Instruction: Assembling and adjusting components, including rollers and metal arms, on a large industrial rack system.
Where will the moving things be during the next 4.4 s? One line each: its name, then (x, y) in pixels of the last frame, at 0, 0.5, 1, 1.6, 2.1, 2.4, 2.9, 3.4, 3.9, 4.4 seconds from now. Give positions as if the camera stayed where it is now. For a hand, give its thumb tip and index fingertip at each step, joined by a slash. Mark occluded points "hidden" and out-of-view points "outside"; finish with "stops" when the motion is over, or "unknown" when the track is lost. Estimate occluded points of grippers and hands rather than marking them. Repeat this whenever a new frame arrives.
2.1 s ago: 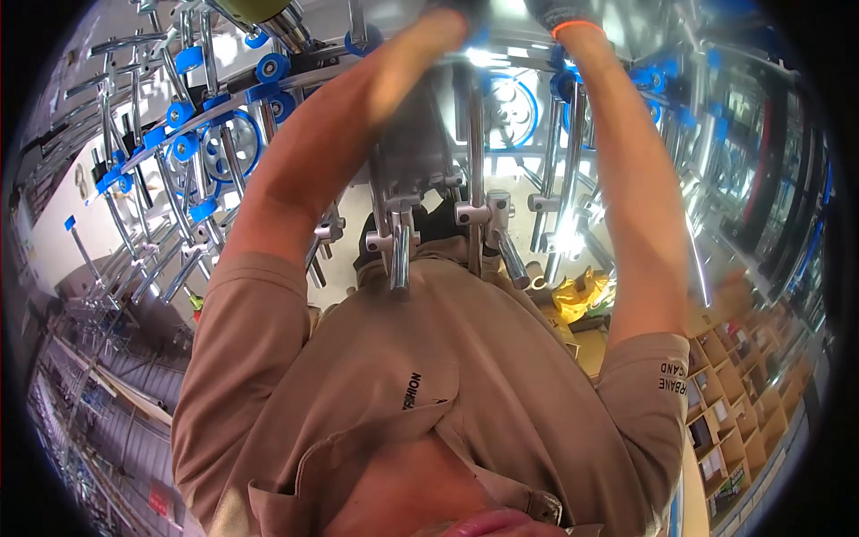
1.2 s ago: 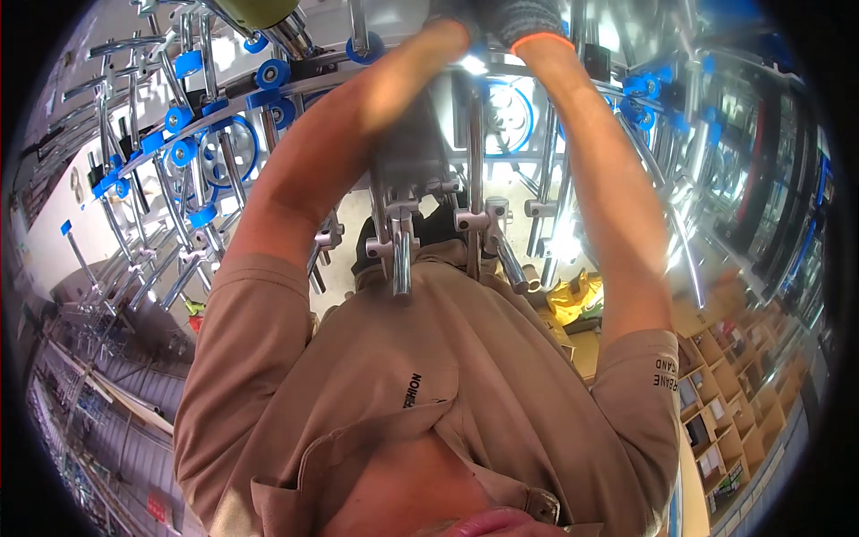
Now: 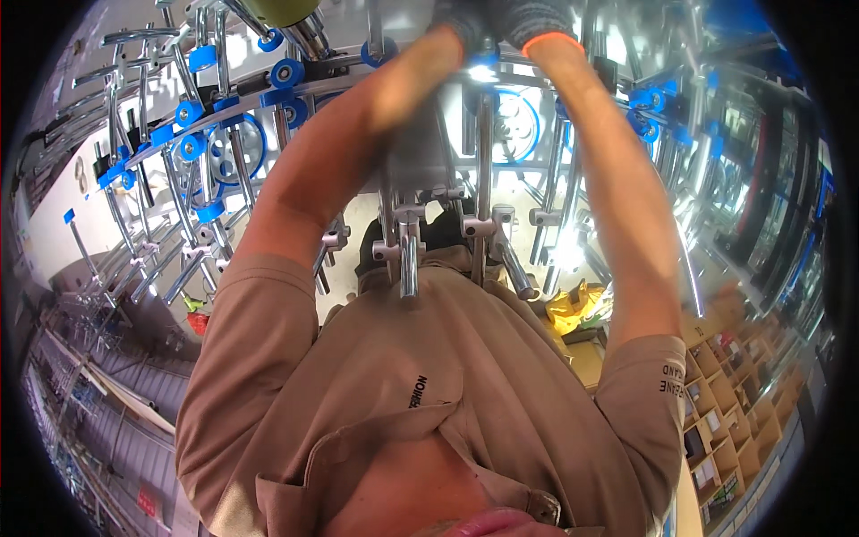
chrome arm with blue roller: (483, 54) (510, 49) (518, 47) (474, 41) hidden hidden hidden hidden hidden hidden
right hand: outside/(506, 3) outside outside outside outside outside outside outside stops

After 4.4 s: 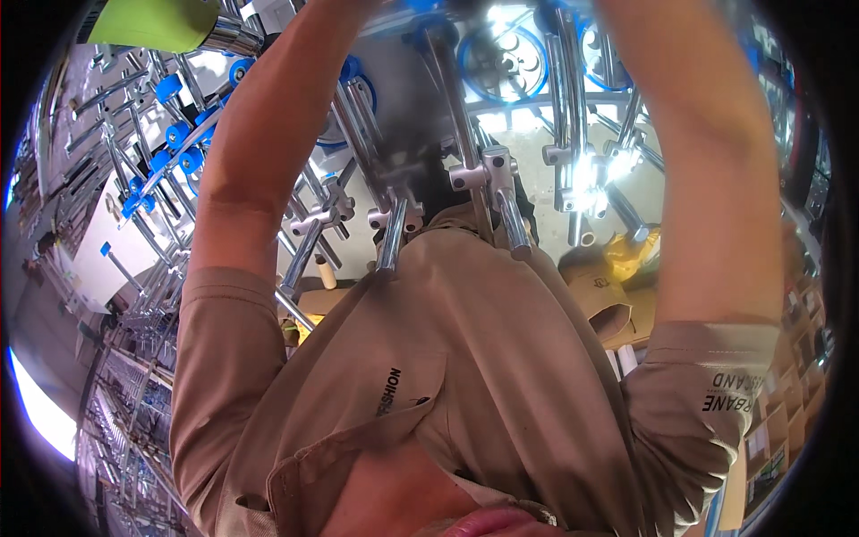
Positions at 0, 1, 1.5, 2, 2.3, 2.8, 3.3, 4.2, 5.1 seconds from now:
L-shaped metal socket wrench: hidden hidden hidden hidden (456, 278) (455, 200) (483, 210) (489, 218) (479, 212)
chrome arm with blue roller and cross clamp: (455, 102) (455, 102) (455, 102) (455, 102) (456, 99) (463, 97) (464, 101) (477, 101) (477, 99)
right hand: outside outside outside outside (469, 300)/(462, 285) (462, 224)/(457, 228) (463, 239)/(465, 227) (466, 243)/(467, 238) (436, 245)/(445, 226)

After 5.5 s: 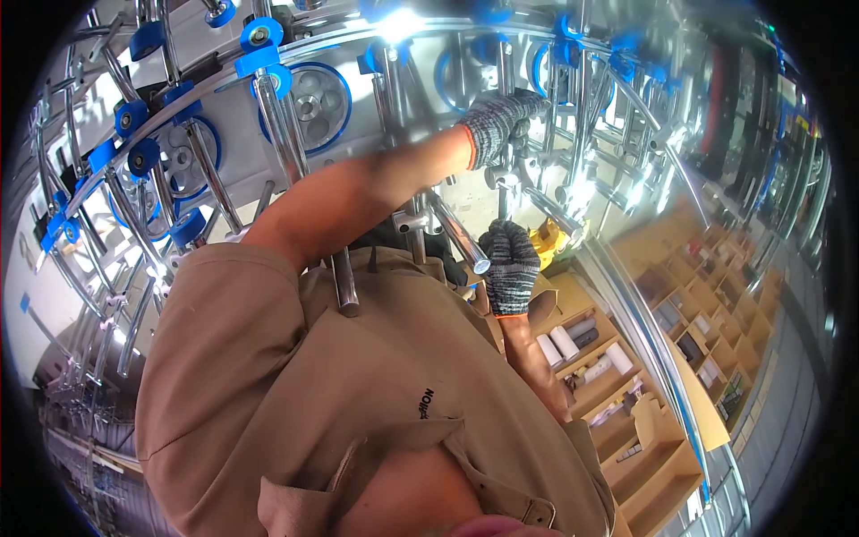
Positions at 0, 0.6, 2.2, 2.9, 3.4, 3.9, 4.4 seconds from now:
left hand: (541, 104)/(544, 108) (540, 100)/(545, 106) (548, 101)/(547, 125) (539, 101)/(530, 113) (532, 120)/(539, 108) (530, 117)/(534, 103) (550, 109)/(542, 122)
right hand: (490, 237)/(493, 229) (486, 237)/(481, 228) (505, 233)/(504, 227) (507, 231)/(504, 224) (514, 224)/(508, 225) (519, 229)/(513, 218) (524, 231)/(524, 220)

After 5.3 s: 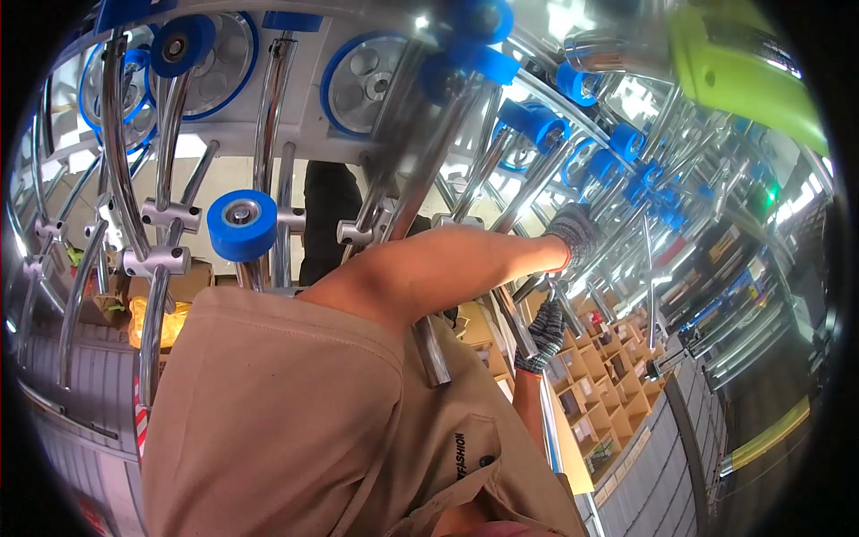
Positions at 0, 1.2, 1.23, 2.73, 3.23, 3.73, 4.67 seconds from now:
L-shaped metal socket wrench: (552, 295) (508, 270) (508, 270) (539, 288) (533, 262) hidden hidden
chrome arm with blue roller and cross clamp: (591, 215) (565, 192) (564, 191) (550, 182) (561, 176) (565, 199) (574, 215)
left hand: (594, 225)/(589, 220) (546, 232)/(529, 233) (546, 230)/(527, 232) (524, 228)/(516, 241) (519, 253)/(541, 231) (548, 272)/(545, 262) (552, 280)/(552, 266)
right hand: (543, 318)/(545, 303) (502, 295)/(496, 288) (503, 294)/(497, 288) (536, 301)/(525, 297) (533, 273)/(528, 266) (529, 260)/(526, 252) (516, 275)/(525, 266)

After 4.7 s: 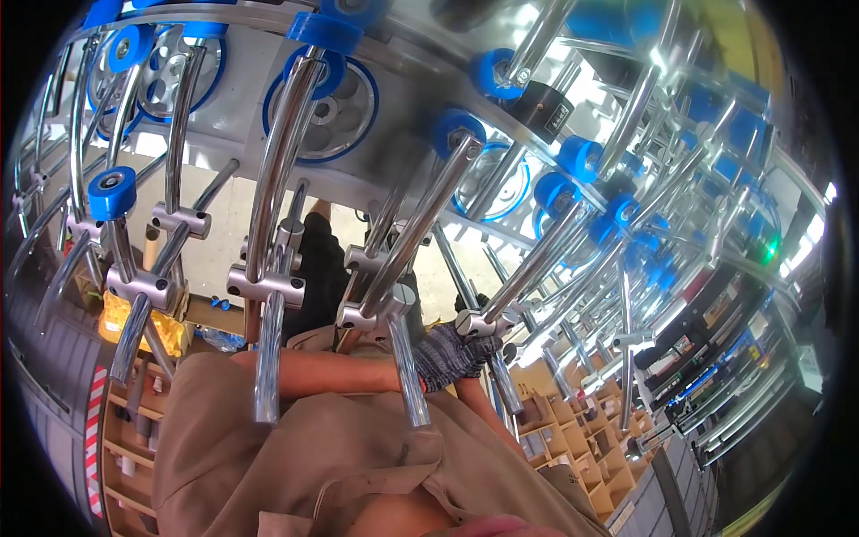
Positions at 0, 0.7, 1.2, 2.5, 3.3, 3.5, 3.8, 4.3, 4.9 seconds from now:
L-shaped metal socket wrench: hidden hidden hidden (428, 328) (455, 334) (460, 328) (477, 348) (473, 351) (443, 338)
chrome arm with blue roller and cross clamp: (532, 266) (513, 242) (504, 221) (505, 226) (514, 231) (504, 218) (518, 246) (518, 247) (510, 229)
left hand: (497, 342)/(501, 327) (490, 335)/(489, 325) (484, 320)/(477, 313) (544, 242)/(533, 246) (549, 250)/(535, 258) (540, 241)/(520, 248) (536, 252)/(522, 256) (539, 256)/(529, 257) (529, 250)/(517, 245)
right hand: (470, 338)/(482, 329) (462, 338)/(463, 322) (479, 363)/(473, 364) (427, 342)/(417, 344) (435, 348)/(427, 345) (455, 359)/(450, 347) (475, 359)/(481, 357) (477, 366)/(481, 357) (397, 356)/(406, 340)

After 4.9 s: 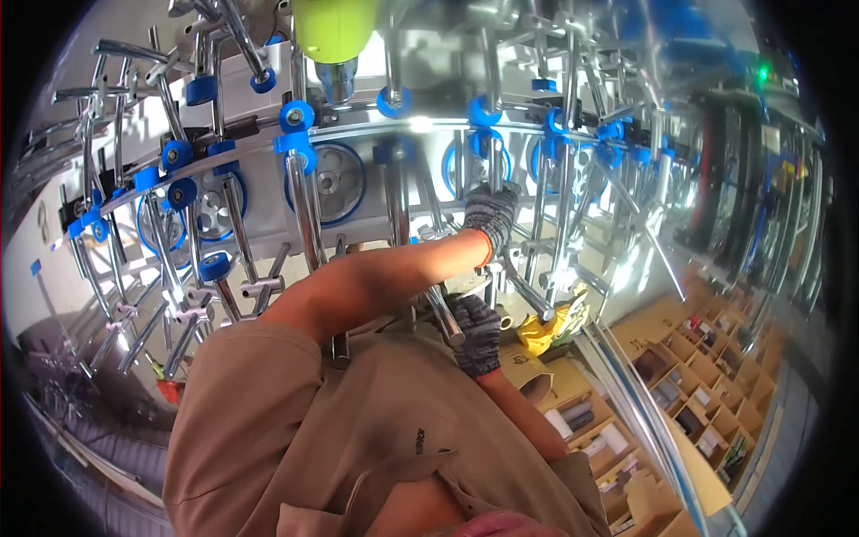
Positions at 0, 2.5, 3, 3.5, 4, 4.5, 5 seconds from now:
L-shaped metal socket wrench: (476, 291) (444, 293) (437, 279) (393, 283) (374, 332) hidden hidden
chrome arm with blue roller and cross clamp: (494, 191) (389, 195) (389, 195) (389, 195) (389, 195) hidden hidden
left hand: (509, 195)/(501, 198) (413, 264)/(407, 260) (401, 259)/(395, 255) (354, 276)/(346, 259) (388, 274)/(378, 253) (415, 167)/(412, 168) (371, 155)/(363, 149)
right hand: (448, 320)/(450, 305) (442, 314)/(436, 307) (443, 301)/(435, 297) (404, 304)/(395, 295) (381, 311)/(372, 307) (392, 306)/(389, 290) (422, 277)/(420, 258)

